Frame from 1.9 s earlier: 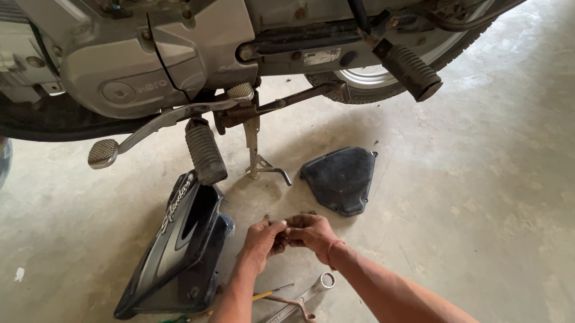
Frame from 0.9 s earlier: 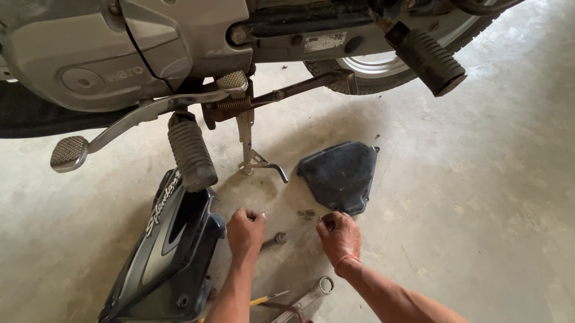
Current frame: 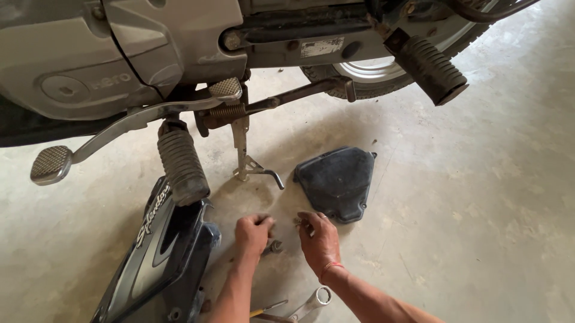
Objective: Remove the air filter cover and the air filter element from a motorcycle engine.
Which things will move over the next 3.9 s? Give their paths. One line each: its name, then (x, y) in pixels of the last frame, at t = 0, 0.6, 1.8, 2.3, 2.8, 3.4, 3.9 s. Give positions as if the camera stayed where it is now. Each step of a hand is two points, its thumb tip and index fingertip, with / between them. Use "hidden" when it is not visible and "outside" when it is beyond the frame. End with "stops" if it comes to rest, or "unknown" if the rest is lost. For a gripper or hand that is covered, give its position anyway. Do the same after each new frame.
black Splendor side panel: (157, 258) (157, 258) (153, 267) (200, 254) (140, 255) (161, 250) (131, 271)
left hand: (272, 219)/(271, 219) (288, 223)/(285, 226) (169, 229)/(164, 225) (138, 198)/(132, 198) (99, 215)/(96, 219) (133, 218)/(130, 222) (141, 203)/(142, 205)
right hand: (301, 225)/(302, 213) (303, 235)/(304, 229) (189, 273)/(191, 274) (221, 293)/(221, 288) (152, 286)/(153, 286) (163, 288)/(165, 287) (156, 246)/(162, 243)

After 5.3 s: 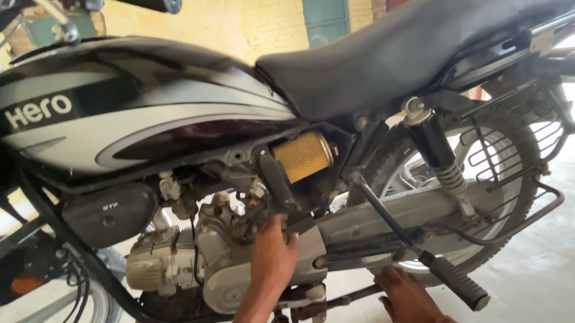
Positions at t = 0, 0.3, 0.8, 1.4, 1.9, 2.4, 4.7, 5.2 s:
left hand: (297, 234)/(287, 217) (307, 228)/(299, 207) (330, 205)/(324, 200) (317, 215)/(315, 197) (311, 220)/(302, 189) (305, 220)/(308, 201) (342, 210)/(323, 177) (340, 200)/(329, 186)
right hand: (383, 297)/(375, 276) (381, 293)/(374, 278) (373, 295)/(372, 289) (372, 296)/(365, 285) (374, 290)/(368, 279) (377, 293)/(369, 281) unknown

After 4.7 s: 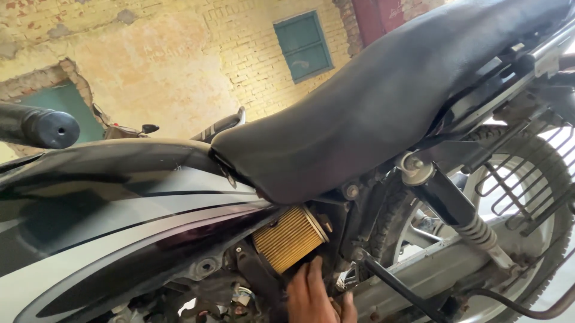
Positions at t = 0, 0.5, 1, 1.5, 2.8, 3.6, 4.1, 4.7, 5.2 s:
yellow pleated air filter element: (288, 239) (288, 239) (288, 239) (288, 239) (285, 231) (288, 230) stops
left hand: (344, 294)/(313, 255) (339, 277)/(323, 258) (338, 282)/(322, 258) (334, 282)/(318, 258) (267, 238)/(277, 227) (269, 234)/(276, 227) (270, 232)/(283, 224) (275, 240)/(283, 231) (277, 230)/(290, 219)

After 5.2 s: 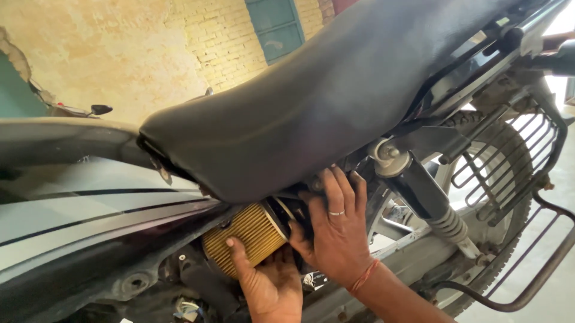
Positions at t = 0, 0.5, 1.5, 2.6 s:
left hand: (228, 243)/(250, 224) (255, 258)/(265, 245) (223, 262)/(238, 237) (230, 292)/(227, 272)
right hand: (293, 223)/(307, 190) (288, 226)/(305, 192) (284, 232)/(300, 198) (287, 236)/(304, 201)

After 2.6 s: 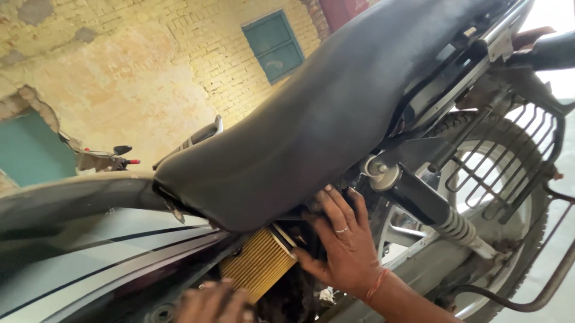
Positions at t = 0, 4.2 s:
yellow pleated air filter element: (258, 264) (258, 246)
left hand: (247, 309)/(242, 289) (270, 288)/(265, 286)
right hand: (295, 250)/(308, 213) (278, 244)/(293, 222)

